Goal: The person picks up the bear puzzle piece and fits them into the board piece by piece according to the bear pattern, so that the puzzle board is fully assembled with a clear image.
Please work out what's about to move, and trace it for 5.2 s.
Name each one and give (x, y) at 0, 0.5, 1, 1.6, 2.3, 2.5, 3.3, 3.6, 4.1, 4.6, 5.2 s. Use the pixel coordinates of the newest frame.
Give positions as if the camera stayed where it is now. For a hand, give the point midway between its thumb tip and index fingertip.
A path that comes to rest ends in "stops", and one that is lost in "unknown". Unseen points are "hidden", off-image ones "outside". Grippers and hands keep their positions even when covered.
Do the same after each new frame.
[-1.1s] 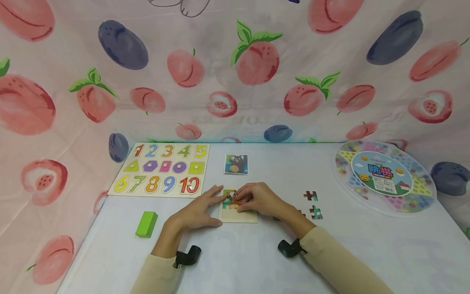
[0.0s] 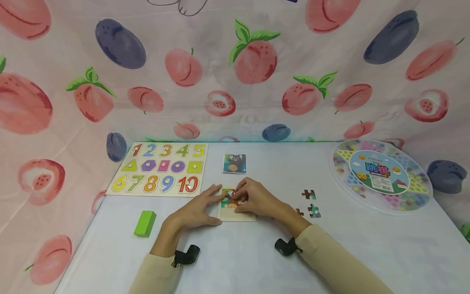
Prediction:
dark brown and green puzzle piece: (309, 194) (309, 194) (309, 194) (309, 194) (309, 194) (309, 194) (311, 193) (311, 194) (304, 187) (288, 185) (271, 187)
right hand: (235, 205) (235, 205) (252, 193) (295, 184) (306, 190) (307, 192) (307, 195) (307, 197) (302, 188) (288, 184) (269, 189)

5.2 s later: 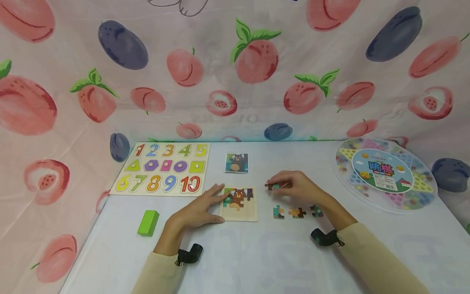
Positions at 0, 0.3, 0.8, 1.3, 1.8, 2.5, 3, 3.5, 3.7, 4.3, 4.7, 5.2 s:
dark brown and green puzzle piece: (272, 186) (262, 189) (251, 197) (249, 201) stops
right hand: (271, 189) (261, 192) (249, 199) (246, 204) (246, 205) (246, 204) (247, 204) (253, 198) (265, 192) (281, 214) stops

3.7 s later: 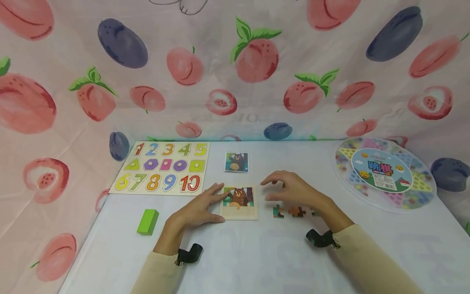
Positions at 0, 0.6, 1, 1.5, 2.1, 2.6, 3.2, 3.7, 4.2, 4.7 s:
teal and tan corner puzzle piece: (278, 212) (278, 212) (278, 212) (278, 212) (266, 203) (252, 201) (233, 208) (229, 209) stops
right hand: (264, 192) (280, 213) (278, 215) (277, 214) (268, 205) (253, 203) (235, 210) (230, 211) stops

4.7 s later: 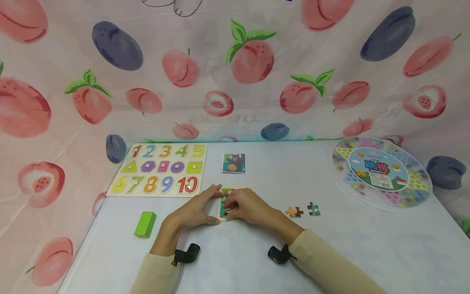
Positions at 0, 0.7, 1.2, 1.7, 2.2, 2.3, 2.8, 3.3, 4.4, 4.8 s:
tan and brown bear belly puzzle piece: (295, 212) (295, 212) (295, 212) (295, 212) (295, 212) (295, 212) (295, 212) (295, 212) (267, 202) (249, 207)
right hand: (226, 214) (227, 212) (227, 211) (227, 211) (238, 204) (248, 199) (294, 204) (294, 213) (266, 204) (248, 209)

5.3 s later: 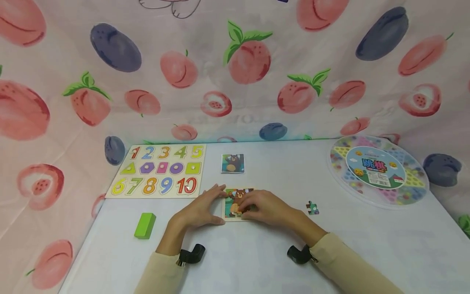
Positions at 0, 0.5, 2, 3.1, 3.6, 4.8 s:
right hand: (241, 214) (239, 217) (240, 214) (313, 201) (312, 209) (312, 209)

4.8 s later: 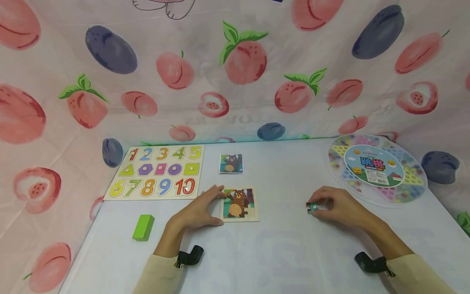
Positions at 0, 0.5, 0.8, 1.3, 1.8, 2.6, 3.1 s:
teal and purple corner puzzle piece: (312, 207) (301, 202) (289, 203) (266, 207) (252, 211) stops
right hand: (310, 209) (301, 203) (289, 205) (266, 209) (252, 213) stops

